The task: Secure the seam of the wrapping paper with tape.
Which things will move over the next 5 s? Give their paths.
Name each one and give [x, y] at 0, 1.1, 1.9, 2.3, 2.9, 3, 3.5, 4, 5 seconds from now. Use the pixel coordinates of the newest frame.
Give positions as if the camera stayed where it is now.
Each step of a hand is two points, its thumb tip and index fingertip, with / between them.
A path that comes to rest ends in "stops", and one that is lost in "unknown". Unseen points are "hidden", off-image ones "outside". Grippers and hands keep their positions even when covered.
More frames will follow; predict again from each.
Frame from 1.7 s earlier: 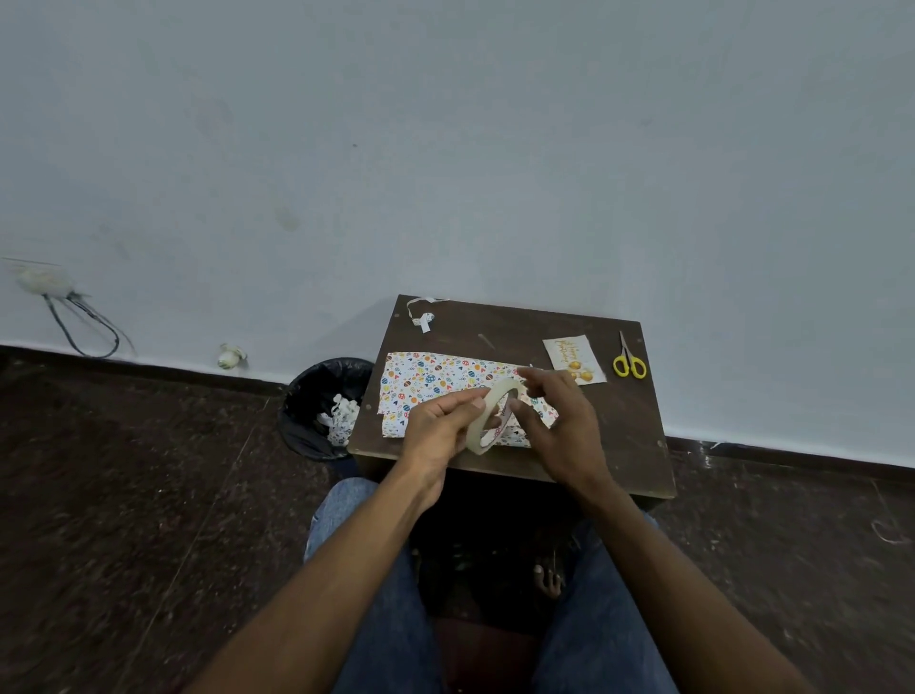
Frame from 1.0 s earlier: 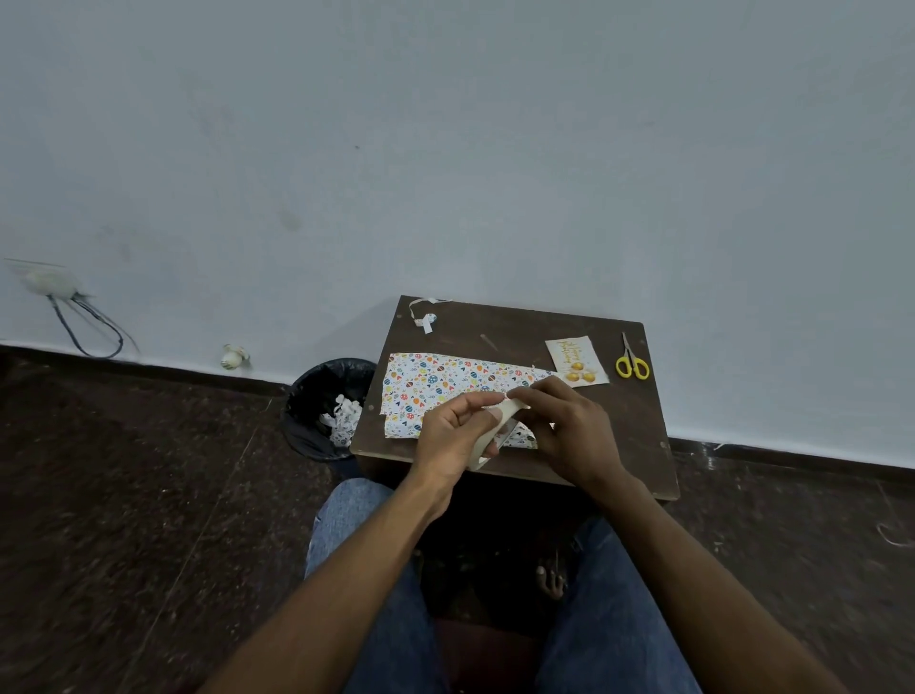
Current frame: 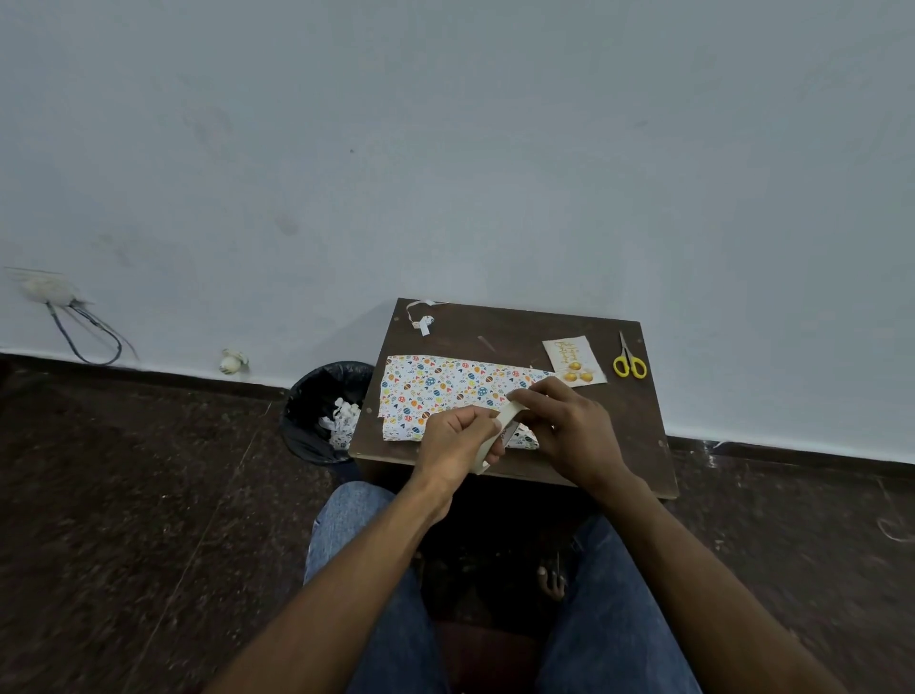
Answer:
roll of clear tape: [496, 435] [496, 430] [500, 425] [506, 432] [521, 400] [520, 401] [521, 408] [516, 405] [513, 419]
left hand: [494, 422]/[508, 427] [490, 427]/[499, 429] [485, 426]/[483, 442] [493, 423]/[494, 438] [504, 406]/[497, 391] [499, 406]/[494, 388] [494, 399]/[494, 400] [500, 401]/[503, 404] [487, 359]/[501, 366]
right hand: [524, 414]/[511, 394] [520, 418]/[505, 402] [516, 414]/[504, 402] [506, 430]/[507, 416] [498, 423]/[524, 427] [494, 427]/[523, 428] [489, 436]/[520, 430] [497, 413]/[524, 413] [510, 400]/[507, 393]

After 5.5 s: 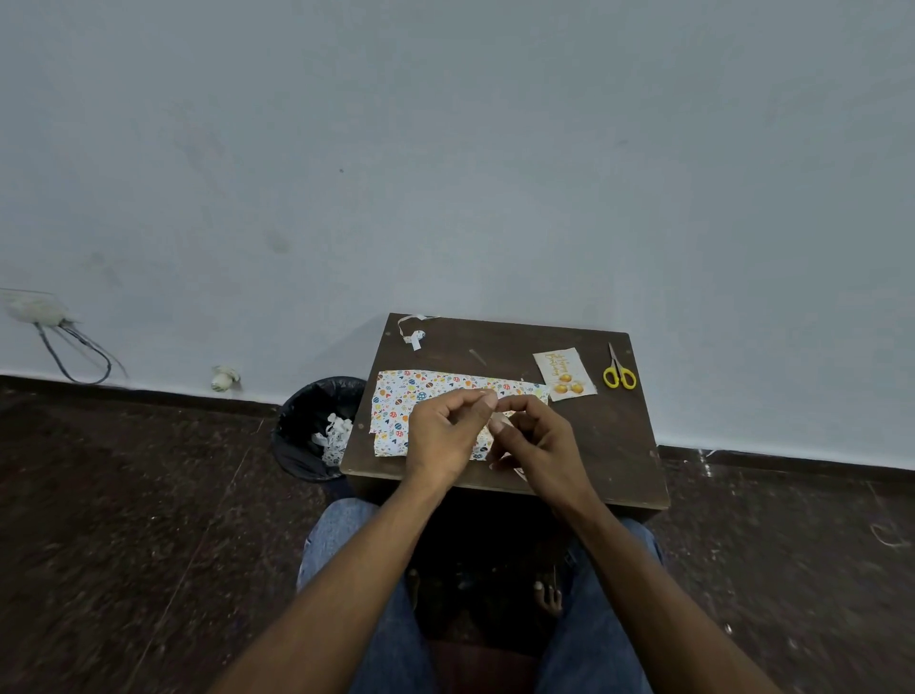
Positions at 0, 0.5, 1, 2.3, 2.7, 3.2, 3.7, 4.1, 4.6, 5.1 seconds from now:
roll of clear tape: [509, 435] [508, 434] [499, 440] [491, 431] [504, 432] [508, 431] [495, 429] [483, 435] [487, 442] [487, 446]
yellow-handled scissors: [618, 369] [618, 369] [618, 369] [618, 369] [618, 365] [623, 375] [590, 370] [543, 418] [529, 420] [535, 433]
left hand: [492, 399]/[497, 395] [498, 407]/[505, 415] [489, 390]/[492, 394] [495, 408]/[502, 356] [507, 400]/[517, 347] [507, 401]/[518, 351] [494, 403]/[507, 351] [487, 403]/[495, 358] stops
right hand: [493, 422]/[491, 412] [489, 423]/[498, 406] [495, 426]/[499, 402] [572, 397]/[565, 399] [617, 379]/[628, 381] [614, 386]/[629, 391] [591, 384]/[592, 396] [550, 437]/[579, 428] [537, 434]/[559, 429] [535, 451]/[559, 444]

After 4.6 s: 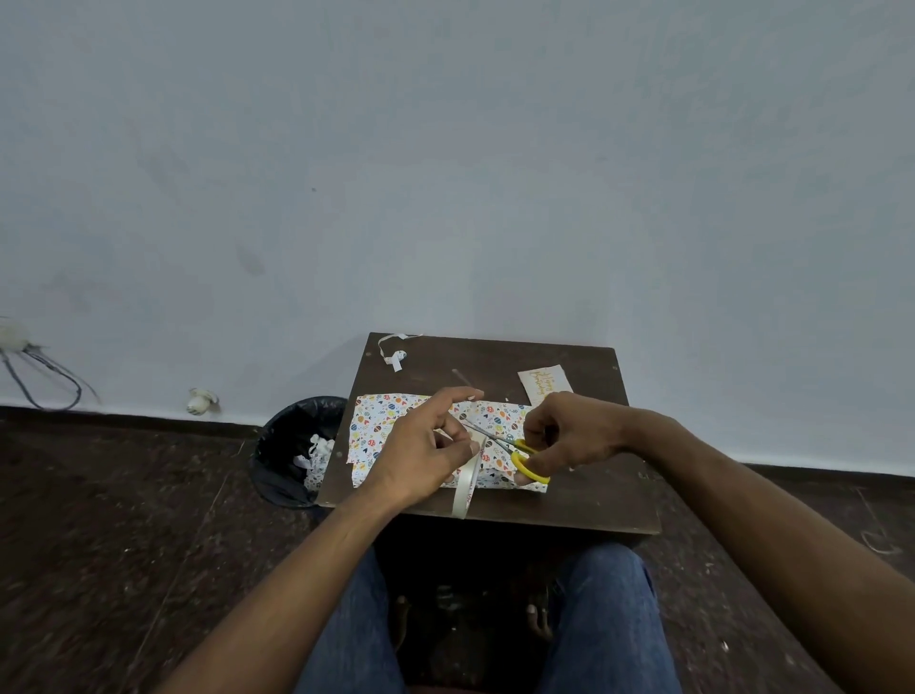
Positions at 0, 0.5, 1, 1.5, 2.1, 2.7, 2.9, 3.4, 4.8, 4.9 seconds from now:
roll of clear tape: [467, 475] [468, 479] [470, 476] [486, 473] [489, 446] [511, 427] [523, 398] [516, 379] [514, 393] [514, 391]
yellow-handled scissors: [512, 449] [518, 465] [576, 473] stops
piece of clear tape: hidden hidden [470, 396] [469, 392] [462, 371] [446, 342] [441, 356] hidden hidden hidden
left hand: [476, 442]/[484, 391] [472, 443]/[479, 387] [477, 445]/[472, 383] [475, 439]/[471, 378] [466, 417]/[459, 354] [446, 372]/[447, 327] [442, 352]/[447, 349] [433, 375]/[436, 371] [424, 375]/[431, 376] [419, 373]/[430, 376]
right hand: [520, 464]/[544, 458] [518, 485]/[544, 476] [567, 483]/[600, 504] [554, 453]/[561, 459] [475, 438]/[473, 406] [496, 385]/[491, 392] [513, 361]/[505, 365] [506, 349]/[500, 348] [503, 363]/[496, 363] [504, 363]/[496, 362]

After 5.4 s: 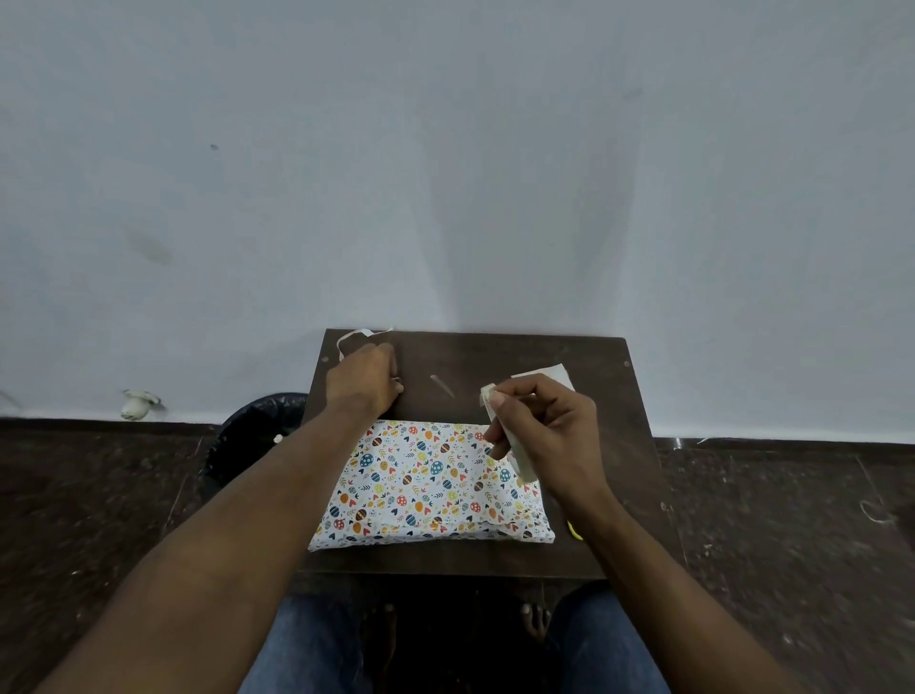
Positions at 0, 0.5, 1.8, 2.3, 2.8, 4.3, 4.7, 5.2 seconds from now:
roll of clear tape: [513, 438] [504, 496] [495, 603] [476, 586] [468, 600] [467, 625] [466, 630] [478, 638]
yellow-handled scissors: [575, 528] [575, 528] [575, 528] [575, 528] [587, 513] [536, 589] [531, 586] [536, 566]
left hand: [396, 379]/[391, 371] [423, 416]/[431, 396] [479, 533]/[478, 522] [474, 526]/[470, 502] [473, 543]/[477, 521] [469, 560]/[476, 529] [471, 564]/[476, 530] [480, 574]/[487, 543]
right hand: [497, 395]/[488, 395] [493, 432]/[487, 442] [458, 568]/[469, 528] [480, 599]/[481, 525] [590, 514]/[589, 519] [541, 623]/[585, 607] [541, 623]/[570, 593] [548, 588]/[582, 585]

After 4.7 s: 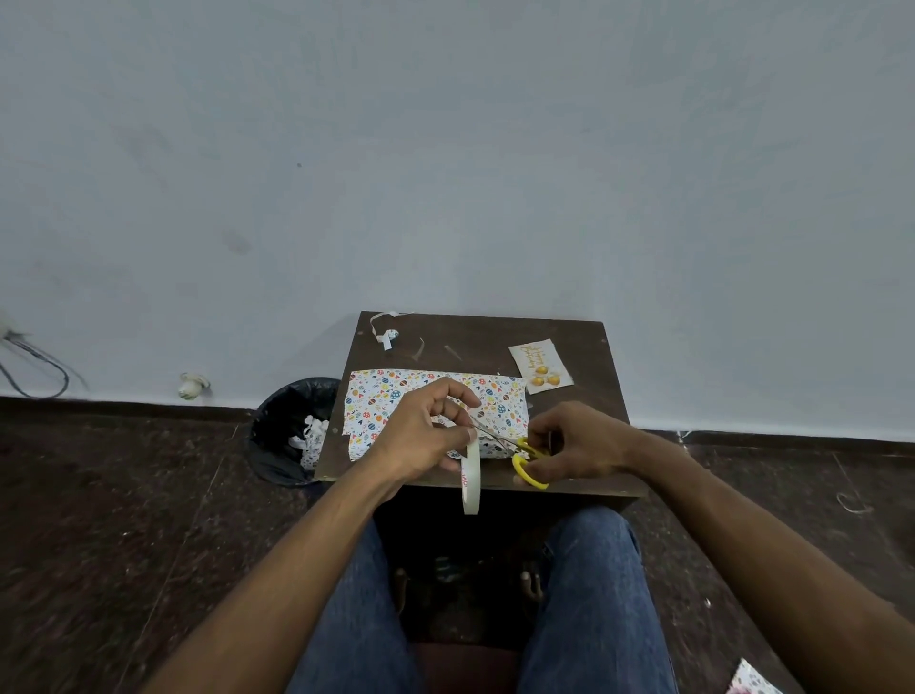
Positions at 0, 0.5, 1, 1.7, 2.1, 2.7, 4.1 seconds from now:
roll of clear tape: [470, 472] [479, 478] [480, 478] [470, 466] [493, 456] [495, 449] [586, 405]
yellow-handled scissors: [516, 452] [521, 449] [523, 454] [571, 445] stops
left hand: [474, 431]/[478, 405] [480, 438]/[485, 414] [481, 440]/[487, 408] [463, 434]/[466, 399] [480, 416]/[473, 393] [477, 414]/[469, 386] [455, 432]/[465, 397]
right hand: [521, 467]/[545, 462] [530, 462]/[554, 460] [524, 470]/[555, 462] [569, 457]/[596, 463] [578, 458]/[587, 465] [557, 445]/[567, 451] [574, 421]/[579, 421]

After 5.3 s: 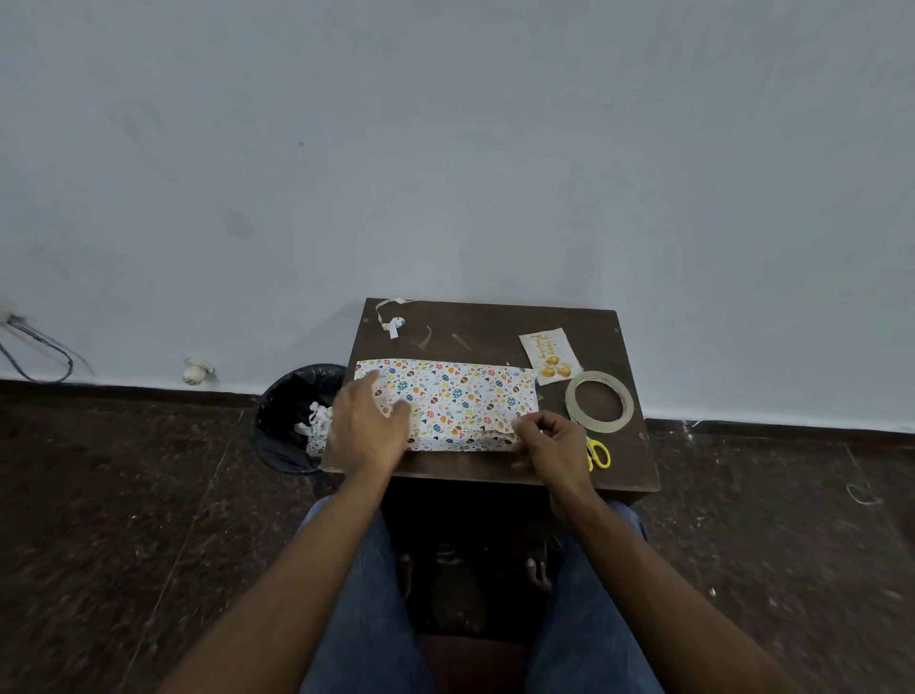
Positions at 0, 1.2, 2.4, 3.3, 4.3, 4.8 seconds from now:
left hand: [400, 400]/[376, 372] [371, 413]/[350, 406] [417, 476]/[431, 429] [417, 440]/[413, 394] [384, 418]/[360, 391] [383, 426]/[348, 384]
right hand: [515, 421]/[512, 434] [454, 437]/[458, 441] [456, 387]/[462, 392] [455, 414]/[466, 419] [457, 407]/[469, 415] [462, 419]/[471, 428]

